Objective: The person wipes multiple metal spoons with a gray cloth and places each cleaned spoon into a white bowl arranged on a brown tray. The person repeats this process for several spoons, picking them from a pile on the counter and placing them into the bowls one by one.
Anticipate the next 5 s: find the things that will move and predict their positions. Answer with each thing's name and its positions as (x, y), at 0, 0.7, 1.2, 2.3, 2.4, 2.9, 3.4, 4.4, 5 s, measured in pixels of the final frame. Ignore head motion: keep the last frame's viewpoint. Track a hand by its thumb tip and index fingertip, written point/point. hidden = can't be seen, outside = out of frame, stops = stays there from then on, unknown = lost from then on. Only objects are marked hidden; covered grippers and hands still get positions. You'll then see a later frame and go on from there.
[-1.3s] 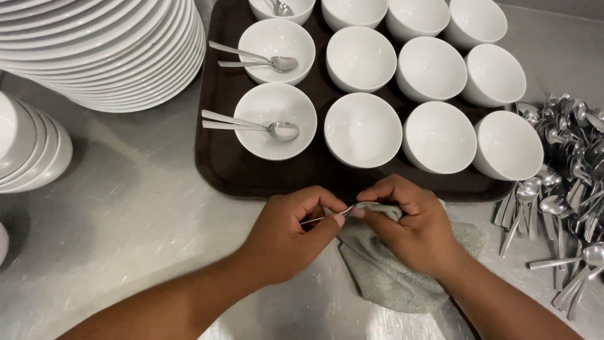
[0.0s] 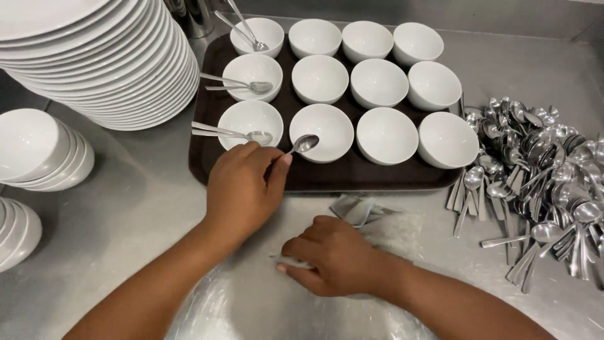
metal spoon: (293, 149) (318, 145) (312, 148) stops
metal spoon: hidden hidden hidden (321, 186) (311, 197) (322, 209) (318, 210) (314, 217) (320, 205)
gray cloth: (370, 227) (389, 231) (351, 200) (349, 284) (337, 266) (348, 252) (350, 253) (353, 256) (358, 252)
left hand: (286, 156)/(282, 164) (317, 156)/(288, 164) (438, 211)/(443, 221) (310, 214)/(314, 196) (307, 217)/(310, 208) (312, 215)/(312, 223) (312, 218)/(311, 224) (304, 231)/(334, 206) (305, 222)/(332, 193)
right hand: (280, 267)/(290, 258) (287, 265)/(301, 257) (306, 254)/(303, 250) (339, 236)/(334, 223) (330, 208)/(334, 192) (344, 189)/(342, 195) (342, 190)/(338, 205) (342, 198)/(357, 187) (348, 185)/(341, 185)

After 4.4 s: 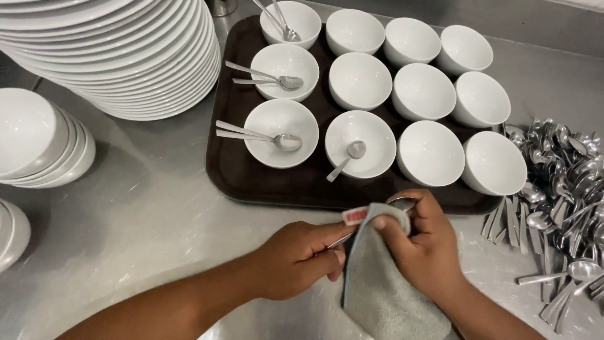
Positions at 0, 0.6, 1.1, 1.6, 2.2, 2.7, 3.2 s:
metal spoon: (345, 238) (354, 226) (355, 224) (355, 227) (355, 230) (350, 233) (350, 233)
gray cloth: (385, 283) (393, 281) (394, 284) (395, 286) (398, 292) stops
left hand: (339, 257)/(372, 229) (341, 247)/(371, 214) (342, 242)/(368, 218) (341, 240)/(364, 222) (344, 238)/(367, 230) (344, 238)/(362, 233) (345, 238)/(360, 233)
right hand: (377, 217)/(392, 206) (386, 204)/(376, 202) (377, 212)/(381, 223) (374, 217)/(375, 225) (366, 229)/(374, 234) (365, 232)/(390, 240) (364, 233)/(389, 242)

